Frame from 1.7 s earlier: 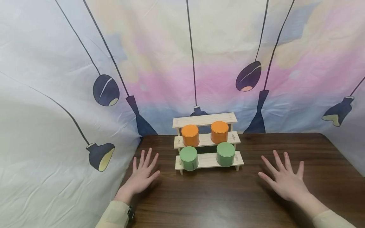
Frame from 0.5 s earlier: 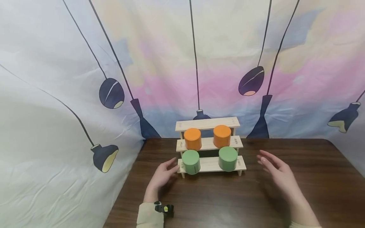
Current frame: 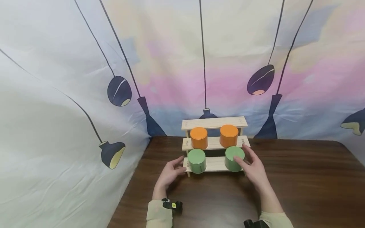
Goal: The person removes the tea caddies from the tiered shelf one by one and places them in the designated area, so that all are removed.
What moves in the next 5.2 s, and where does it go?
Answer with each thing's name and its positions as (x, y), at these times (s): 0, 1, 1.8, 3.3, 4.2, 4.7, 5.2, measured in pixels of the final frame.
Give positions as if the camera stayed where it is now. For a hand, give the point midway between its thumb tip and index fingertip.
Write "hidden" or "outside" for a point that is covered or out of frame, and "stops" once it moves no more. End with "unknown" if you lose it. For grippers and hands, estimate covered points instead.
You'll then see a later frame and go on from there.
green tea caddy: (234, 158) (235, 157) (257, 158) (268, 163) stops
right hand: (235, 150) (231, 154) (254, 154) (266, 159) stops

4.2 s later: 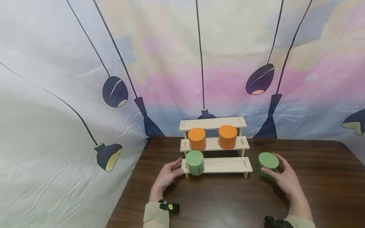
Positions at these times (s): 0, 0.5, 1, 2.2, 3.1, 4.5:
right hand: (265, 160) (264, 161) (266, 160) (216, 157) (191, 159) (191, 160)

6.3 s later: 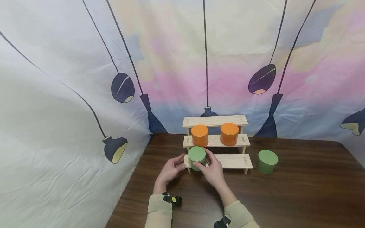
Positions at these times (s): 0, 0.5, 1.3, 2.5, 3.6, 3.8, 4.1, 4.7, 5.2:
green tea caddy: (197, 158) (197, 158) (198, 159) (201, 161) (215, 163) (216, 163) (219, 163) (228, 161) (228, 161)
right hand: (193, 156) (193, 156) (194, 157) (197, 158) (211, 159) (212, 160) (216, 159) (224, 157) (224, 157)

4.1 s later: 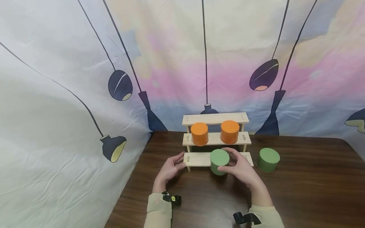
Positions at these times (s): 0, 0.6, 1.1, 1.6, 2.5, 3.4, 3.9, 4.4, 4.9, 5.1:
green tea caddy: (220, 161) (228, 160) (228, 160) (229, 159) (263, 155) (295, 152) (298, 154) (298, 156) (297, 158) (296, 159)
right hand: (216, 157) (224, 156) (224, 156) (225, 155) (262, 150) (295, 148) (300, 150) (301, 151) (301, 153) (299, 154)

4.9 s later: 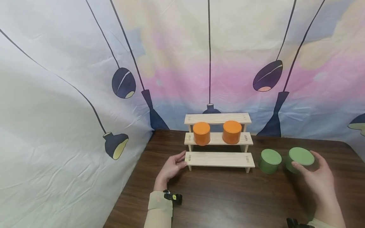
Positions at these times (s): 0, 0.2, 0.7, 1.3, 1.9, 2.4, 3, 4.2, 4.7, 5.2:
green tea caddy: (299, 160) (298, 161) (295, 162) (292, 164) stops
left hand: (182, 157) (182, 157) (182, 157) (182, 157) (182, 157) (182, 157) (182, 157) (182, 157) (177, 140) (182, 137)
right hand: (303, 155) (301, 156) (298, 158) (295, 159) (294, 159) (294, 159) (294, 160) (297, 157) (294, 143) (242, 135)

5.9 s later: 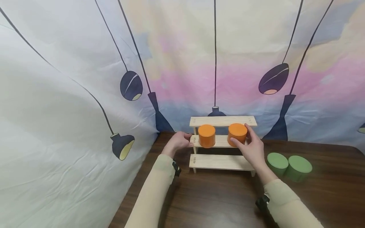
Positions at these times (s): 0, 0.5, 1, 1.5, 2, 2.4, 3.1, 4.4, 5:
orange tea caddy: (237, 135) (237, 135) (237, 135) (237, 134) (237, 135) (237, 134) (237, 135) (242, 142) (267, 149)
right hand: (235, 131) (234, 131) (234, 131) (234, 131) (234, 131) (234, 131) (234, 131) (240, 140) (265, 146)

